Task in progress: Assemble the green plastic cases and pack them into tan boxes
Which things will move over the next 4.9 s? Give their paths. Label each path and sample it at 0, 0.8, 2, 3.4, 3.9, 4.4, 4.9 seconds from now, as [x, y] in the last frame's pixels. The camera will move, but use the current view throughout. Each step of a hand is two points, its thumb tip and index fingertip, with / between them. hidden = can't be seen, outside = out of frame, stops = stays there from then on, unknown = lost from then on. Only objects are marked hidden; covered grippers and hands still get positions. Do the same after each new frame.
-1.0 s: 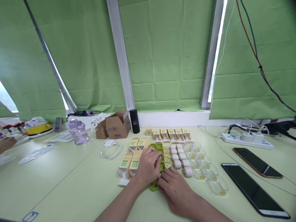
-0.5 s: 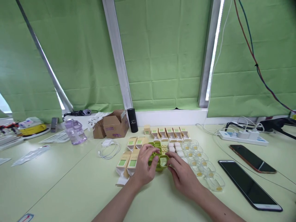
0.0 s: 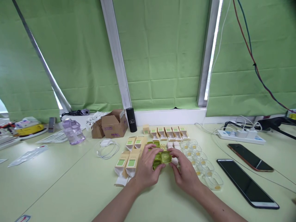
green plastic case: [166, 157] [166, 156] [167, 155] [158, 150] [158, 150] [161, 152] [163, 155]
left hand: [163, 163]/[164, 152] [162, 159]/[161, 152] [161, 158]/[161, 161] [157, 156]/[156, 145] [158, 155]/[155, 145] [161, 159]/[159, 147] [161, 162]/[161, 150]
right hand: [174, 163]/[168, 155] [173, 160]/[170, 151] [171, 160]/[169, 152] [173, 175]/[166, 173] [171, 169]/[165, 170] [172, 157]/[168, 156] [173, 152]/[173, 159]

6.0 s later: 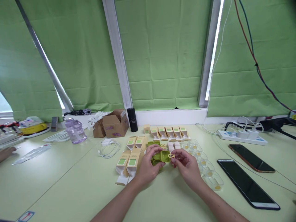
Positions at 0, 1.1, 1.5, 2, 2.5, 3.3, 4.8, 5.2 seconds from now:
small yellow plastic loop: [171, 155] [163, 160] [163, 161] [162, 160] [162, 158] stops
left hand: [163, 164]/[164, 152] [165, 167]/[168, 155] [166, 168]/[169, 156] [164, 167]/[168, 155] [165, 164]/[167, 152] [163, 157]/[163, 160] stops
right hand: [171, 157]/[171, 156] [173, 160]/[169, 161] [172, 160]/[169, 163] [172, 161]/[168, 162] [174, 164]/[168, 151] stops

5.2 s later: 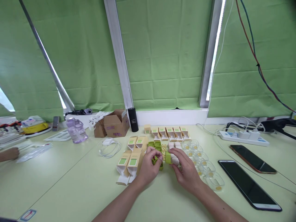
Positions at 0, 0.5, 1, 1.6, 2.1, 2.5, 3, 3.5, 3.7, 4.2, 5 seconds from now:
green plastic case: [168, 158] [168, 158] [169, 156] [168, 157] [167, 157] [167, 157] [168, 156] [168, 156] [168, 155] [169, 156] [163, 150]
small yellow plastic loop: [164, 157] [164, 157] [163, 155] [162, 156] hidden hidden hidden hidden [163, 156] [164, 158] [157, 150]
left hand: [162, 156]/[162, 159] [161, 155]/[161, 159] [165, 162]/[165, 150] [165, 163]/[166, 151] [165, 162]/[166, 151] [165, 162]/[166, 151] [166, 162]/[166, 151] [166, 162]/[166, 151] [166, 162]/[166, 150] [165, 166]/[168, 152] [163, 154]/[160, 145]
right hand: [174, 162]/[169, 152] [174, 162]/[169, 152] [175, 162]/[168, 149] [173, 162]/[168, 157] [174, 162]/[166, 156] [173, 162]/[167, 158] [175, 163]/[166, 157] [174, 162]/[167, 157] [173, 162]/[168, 157] [175, 157]/[174, 161] [184, 153]/[182, 155]

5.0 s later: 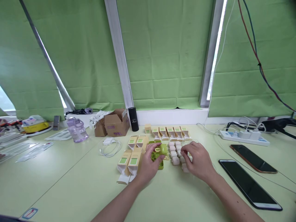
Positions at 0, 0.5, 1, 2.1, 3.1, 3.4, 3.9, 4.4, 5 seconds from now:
green plastic case: [163, 149] [159, 147] [160, 147] [162, 150] [163, 152] [166, 155] [167, 157] [168, 157] [169, 155]
small yellow plastic loop: [158, 150] hidden hidden hidden hidden [160, 155] [162, 157] [162, 158] [164, 156]
pale pink rounded insert: [185, 168] [183, 167] [177, 167] [175, 154] stops
left hand: [163, 154]/[161, 144] [160, 152]/[157, 141] [161, 153]/[158, 142] [163, 156]/[160, 144] [164, 157]/[163, 147] [165, 161]/[166, 150] [166, 164]/[166, 152] [166, 164]/[166, 153] [168, 160]/[168, 148]
right hand: [184, 152]/[182, 155] [188, 170]/[185, 164] [181, 169]/[178, 165] [175, 156]/[176, 151] [173, 156]/[171, 149] [172, 156]/[171, 152] [171, 156]/[170, 155] [171, 156]/[169, 156] [173, 155]/[170, 147]

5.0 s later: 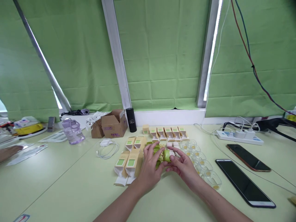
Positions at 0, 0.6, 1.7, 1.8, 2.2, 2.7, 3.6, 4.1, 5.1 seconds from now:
green plastic case: [166, 155] [162, 151] [163, 154] [163, 154] [164, 154] [164, 154] [164, 154] [164, 154] [163, 156]
right hand: [171, 156]/[168, 148] [170, 157]/[166, 150] [170, 163]/[163, 154] stops

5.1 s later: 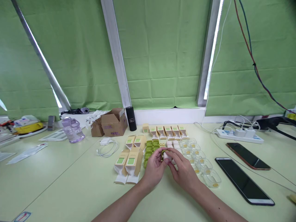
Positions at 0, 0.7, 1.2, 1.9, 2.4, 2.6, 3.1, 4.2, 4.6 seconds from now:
green plastic case: [163, 155] [167, 157] [167, 155] [167, 154] [164, 149] [165, 152] [168, 153] [154, 147] [153, 146]
small yellow plastic loop: hidden hidden hidden [167, 158] [161, 147] [163, 147] [163, 153] hidden hidden
pale pink rounded insert: [166, 155] [167, 154] [168, 150] hidden hidden hidden hidden [156, 145] [154, 144]
left hand: [170, 157]/[167, 149] [170, 158]/[167, 147] [163, 154]/[161, 145] [163, 158]/[167, 149] [161, 153]/[161, 145] [164, 154]/[163, 147] [165, 158]/[163, 145] [157, 152]/[155, 142] [154, 149]/[152, 141]
right hand: [171, 160]/[164, 152] [170, 161]/[166, 148] [169, 156]/[170, 147] [172, 151]/[169, 151] [168, 158]/[168, 152] [168, 157]/[167, 150] [173, 153]/[168, 151] [190, 149]/[187, 150] [217, 181]/[212, 177]

